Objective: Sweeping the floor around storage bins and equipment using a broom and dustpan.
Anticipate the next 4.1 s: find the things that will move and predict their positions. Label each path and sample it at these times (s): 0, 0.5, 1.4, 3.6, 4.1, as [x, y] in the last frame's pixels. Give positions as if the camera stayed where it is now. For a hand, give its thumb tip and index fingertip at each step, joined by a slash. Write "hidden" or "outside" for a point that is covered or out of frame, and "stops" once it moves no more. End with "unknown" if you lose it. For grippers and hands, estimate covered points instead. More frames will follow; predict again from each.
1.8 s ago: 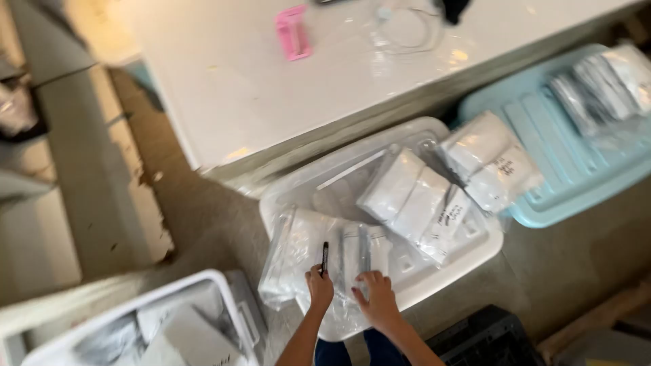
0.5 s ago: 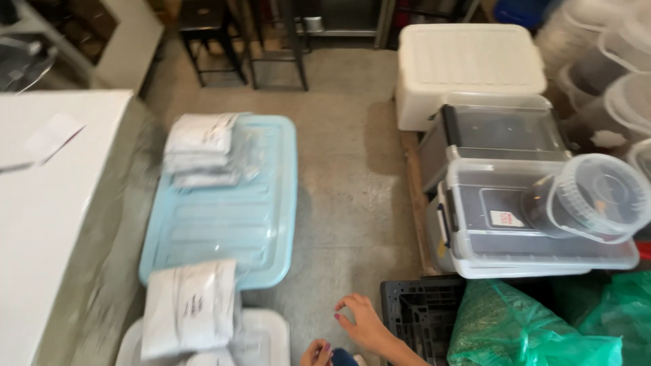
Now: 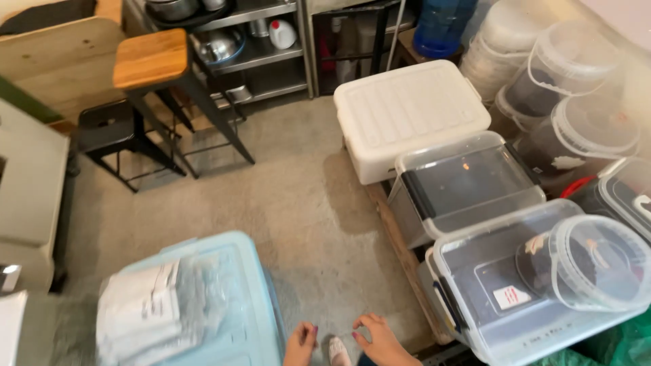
white long-handled dustpan: [394, 41] [394, 41] [394, 41] hidden [402, 25]
left hand: [316, 325]/[314, 332] [312, 175]/[308, 175] [306, 47]/[304, 45] [422, 2]/[422, 6] [405, 11]/[400, 16]
right hand: [355, 333]/[355, 332] [336, 173]/[338, 171] [328, 45]/[336, 45] [492, 14]/[500, 16] [468, 31]/[457, 38]

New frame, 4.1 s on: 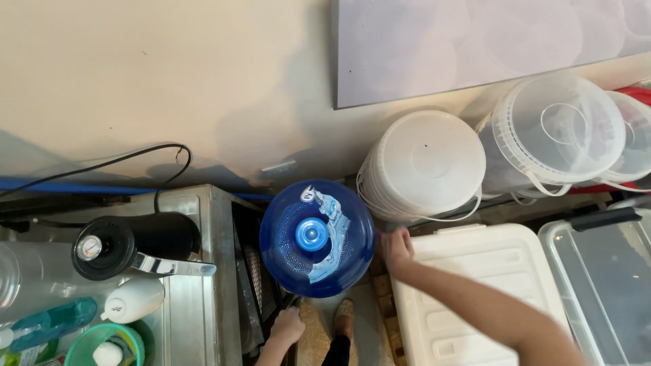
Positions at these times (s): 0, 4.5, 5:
pink-handled straw broom: [378, 236] hidden outside
white long-handled dustpan: [292, 303] outside outside
left hand: [298, 317]/[299, 321] outside outside

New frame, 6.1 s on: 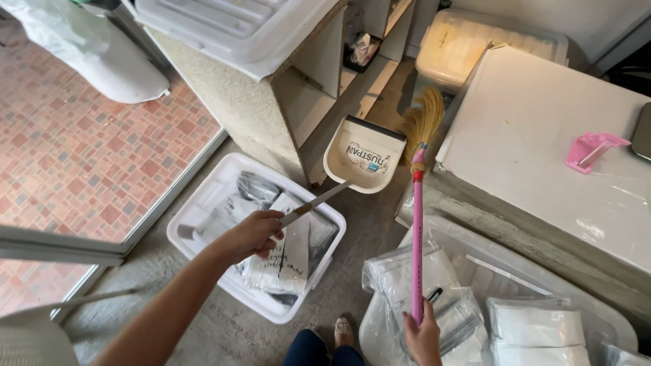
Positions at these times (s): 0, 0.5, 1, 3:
pink-handled straw broom: [418, 193] [400, 161] [388, 151] [377, 83]
white long-handled dustpan: [359, 168] [353, 158] [353, 169] [384, 92]
left hand: [279, 228]/[286, 221] [315, 189]/[318, 192] [337, 197]/[337, 199] [340, 75]/[338, 79]
right hand: [405, 314]/[421, 298] [385, 251]/[397, 245] [379, 210]/[386, 208] [383, 115]/[379, 101]

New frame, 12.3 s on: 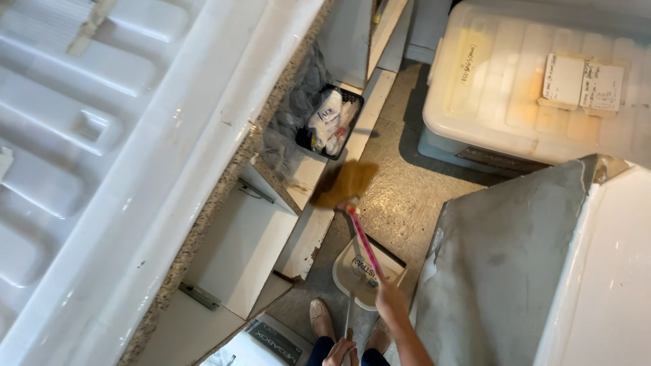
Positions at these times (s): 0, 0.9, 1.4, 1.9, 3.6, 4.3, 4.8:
pink-handled straw broom: [356, 224] [326, 227] [318, 244] [310, 260] [352, 242] [391, 262] [348, 260]
white long-handled dustpan: [361, 280] [350, 292] [346, 292] [343, 293] [308, 334] [307, 335] [300, 341]
left hand: [353, 345]/[357, 344] outside unknown
right hand: [384, 287]/[377, 271] [396, 240]/[374, 222] [281, 279]/[280, 283] [363, 311]/[351, 291] [357, 295]/[360, 281] [371, 322]/[368, 315] [329, 336]/[340, 318]

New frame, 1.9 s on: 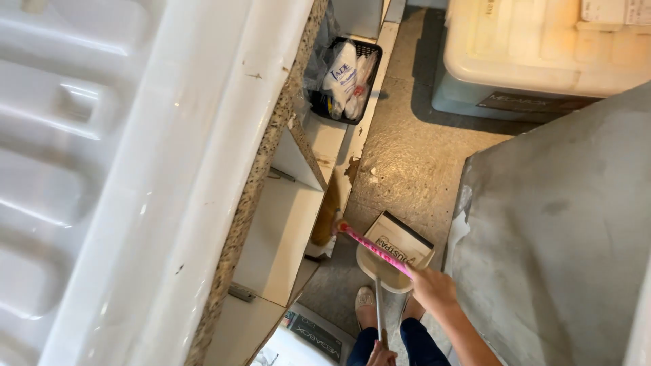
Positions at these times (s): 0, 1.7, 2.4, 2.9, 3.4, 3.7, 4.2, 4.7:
pink-handled straw broom: [354, 235] [395, 210] [444, 226] [395, 230] [388, 279] [401, 268] [421, 281] [353, 360]
white long-handled dustpan: [387, 264] [360, 311] [359, 312] [353, 318] [350, 327] [342, 336] [342, 348] outside
left hand: [398, 349]/[399, 354] outside outside outside outside outside outside outside
right hand: [421, 280]/[404, 262] [410, 265]/[409, 250] [430, 291]/[425, 284] [386, 310]/[394, 290] outside/[418, 360] [400, 337]/[401, 335] outside/[423, 361] outside

